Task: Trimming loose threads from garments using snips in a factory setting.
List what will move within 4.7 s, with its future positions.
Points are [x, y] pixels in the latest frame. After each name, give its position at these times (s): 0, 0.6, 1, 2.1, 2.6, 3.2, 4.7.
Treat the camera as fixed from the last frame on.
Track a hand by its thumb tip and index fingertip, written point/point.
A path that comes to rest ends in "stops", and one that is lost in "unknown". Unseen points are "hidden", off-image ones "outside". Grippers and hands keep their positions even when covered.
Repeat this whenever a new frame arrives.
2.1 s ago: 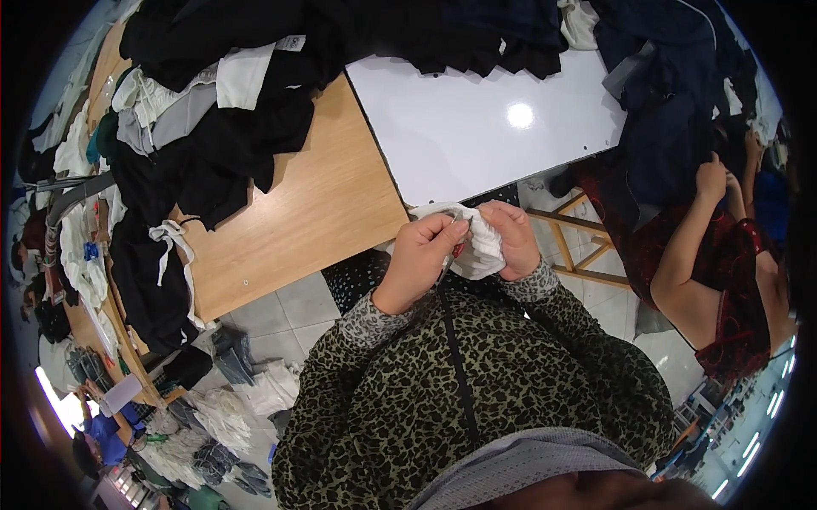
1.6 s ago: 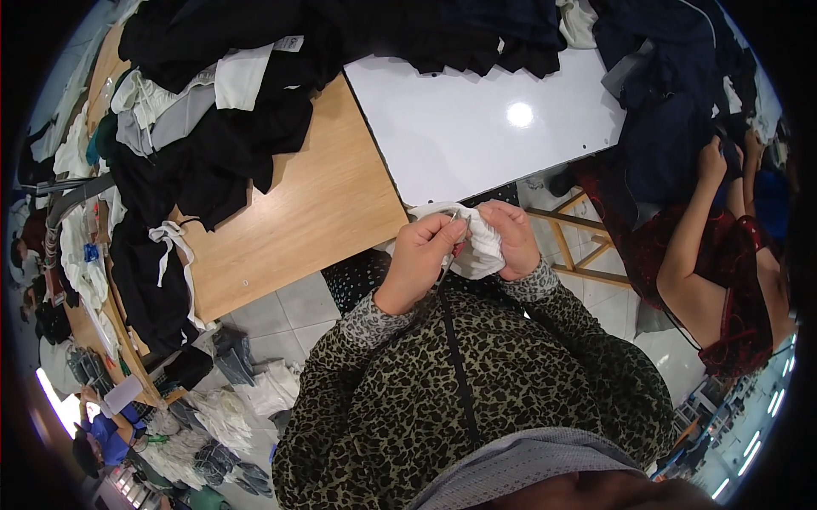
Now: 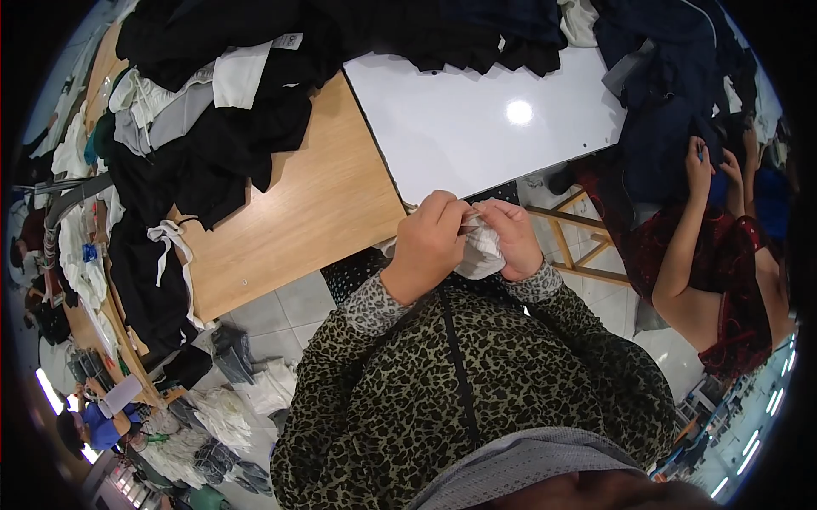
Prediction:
white drawstring shorts: [479, 250] [480, 247] [472, 237] [472, 240] [463, 209] [475, 208] [471, 205]
red-handled metal thread snips: hidden hidden [422, 208] [432, 204] [444, 250] [452, 232] [464, 260]
left hand: [466, 211]/[460, 205] [464, 209]/[459, 199] [441, 214]/[427, 172] [462, 213]/[448, 188] [450, 222]/[453, 215] [463, 230]/[466, 222] [477, 226]/[481, 232]
right hand: [482, 206]/[469, 210] [480, 203]/[467, 207] [481, 196]/[462, 203] [474, 201]/[461, 207] [482, 219]/[476, 213] [498, 225]/[489, 216] [497, 210]/[502, 216]

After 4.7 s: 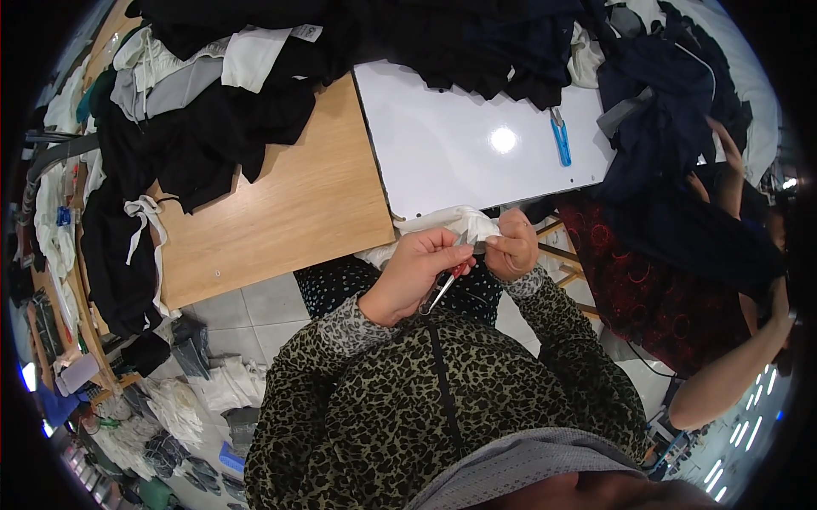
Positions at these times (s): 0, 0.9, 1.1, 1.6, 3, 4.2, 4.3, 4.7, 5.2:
white drawstring shorts: [462, 224] [462, 224] [465, 223] [454, 244] [450, 255] [443, 247] [441, 245] [437, 231] [438, 231]
red-handled metal thread snips: [451, 277] [445, 275] [446, 271] hidden [403, 217] hidden hidden [415, 248] [425, 246]
left hand: [467, 245]/[470, 252] [464, 243]/[467, 252] [459, 239]/[465, 247] [427, 195]/[430, 203] [437, 233]/[432, 208] [439, 208]/[432, 209] [429, 213]/[420, 198] [436, 259]/[419, 221] [442, 256]/[428, 228]
right hand: [485, 231]/[491, 238] [477, 234]/[486, 236] [479, 232]/[488, 234] [466, 220]/[462, 214] [463, 260]/[447, 251] [445, 242]/[444, 227] [446, 237]/[445, 222] [449, 232]/[439, 216] [452, 234]/[440, 218]

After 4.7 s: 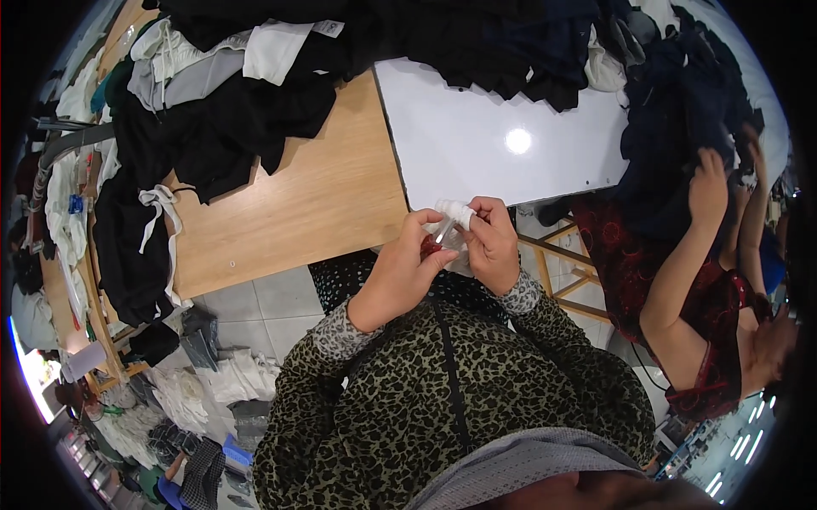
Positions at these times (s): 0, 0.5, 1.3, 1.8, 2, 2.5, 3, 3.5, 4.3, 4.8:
white drawstring shorts: [454, 227] [455, 227] [463, 240] [471, 242] [492, 245] [498, 245] [481, 242] [472, 238] [469, 243] [419, 210]
red-handled metal thread snips: [433, 242] [443, 241] hidden hidden hidden hidden [437, 231] hidden hidden [223, 184]
left hand: [453, 254]/[437, 216] [459, 252]/[446, 224] [454, 219]/[454, 208] [444, 193]/[440, 185] [489, 234]/[493, 222] [485, 232]/[485, 215] [463, 239]/[459, 233] [461, 248]/[463, 228] [453, 249]/[443, 236] [271, 180]/[255, 184]
right hand: [466, 228]/[457, 212] [469, 231]/[458, 214] [488, 245]/[478, 234] [516, 244]/[497, 242] [514, 244]/[496, 243] [525, 241]/[509, 243] [499, 245]/[493, 237] [489, 243]/[487, 224] [483, 252]/[478, 231] [512, 173]/[504, 188]

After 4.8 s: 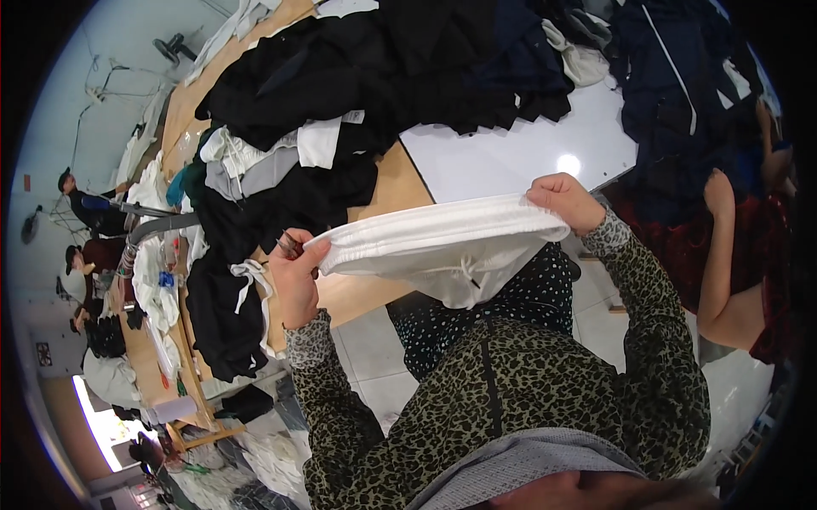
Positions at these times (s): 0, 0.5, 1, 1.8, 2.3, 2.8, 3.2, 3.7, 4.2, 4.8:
white drawstring shorts: [447, 245] [466, 238] [467, 239] [471, 223] [491, 251] [483, 240] [376, 167] [438, 206] [446, 213] [456, 214]
red-handled metal thread snips: [288, 245] [310, 231] [332, 218] hidden hidden hidden hidden hidden [393, 270] [398, 298]
left hand: [325, 240]/[314, 243] [358, 239]/[343, 242] [371, 222]/[362, 215] [457, 285]/[454, 265] [407, 301]/[408, 288] [401, 295]/[385, 293] [230, 153]/[212, 160] [415, 275]/[403, 267] [408, 267]/[407, 257] [390, 268]/[408, 257]
right hand: [527, 193]/[526, 209] [552, 169]/[554, 186] [547, 176]/[538, 183] [554, 157]/[535, 151] [603, 176]/[591, 171] [596, 157]/[594, 145] outside [538, 201]/[536, 190] [550, 217]/[531, 210] [577, 187]/[552, 184]

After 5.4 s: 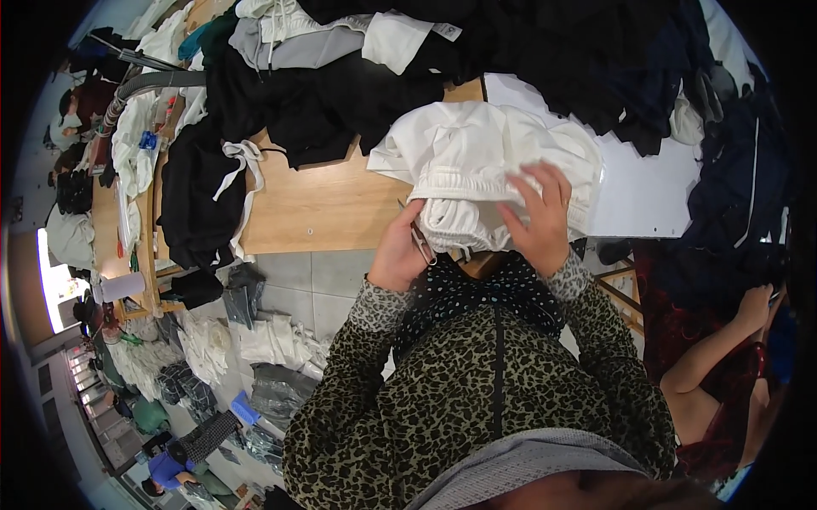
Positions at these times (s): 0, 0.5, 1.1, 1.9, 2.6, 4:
white drawstring shorts: [485, 172] [496, 167] stops
red-handled metal thread snips: [419, 240] [434, 237] [431, 206] [434, 198] hidden [462, 227]
left hand: [421, 198]/[444, 190] [423, 192]/[446, 184] [415, 171]/[433, 162] [415, 165]/[434, 156] [422, 236]/[412, 215] [468, 231]/[472, 237]
right hand: [510, 209]/[513, 181] [471, 236]/[475, 222] [482, 192]/[480, 191] [478, 205]/[477, 196] [472, 210]/[472, 206] [473, 217]/[475, 214]

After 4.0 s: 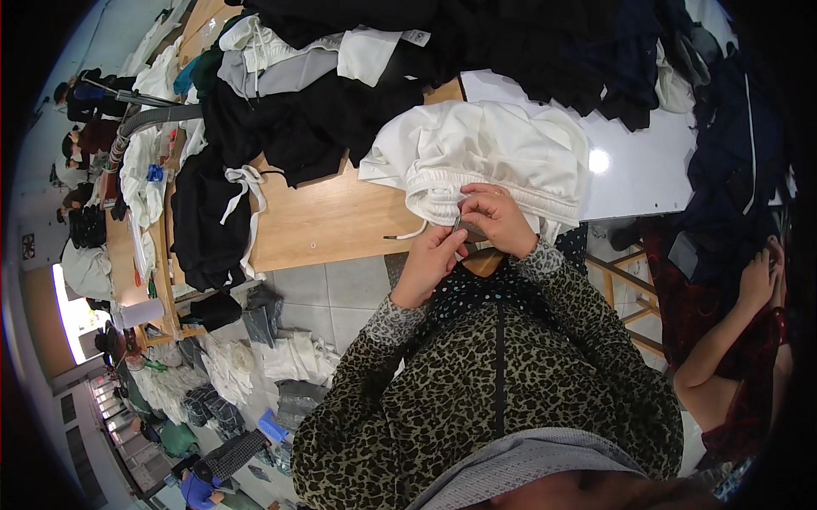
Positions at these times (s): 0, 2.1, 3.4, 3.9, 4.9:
white drawstring shorts: [483, 161] [502, 172] [510, 164] [508, 162] [505, 174]
red-handled metal thread snips: [456, 229] hidden [403, 210] [415, 209] hidden
left hand: [462, 233]/[467, 238] [384, 166]/[406, 157] [385, 176]/[394, 161] [400, 178]/[400, 161] [517, 244]/[521, 221]
right hand: [467, 218]/[468, 215] [615, 167]/[607, 150] [615, 180]/[600, 152] [611, 182]/[596, 158] [608, 194]/[592, 171]

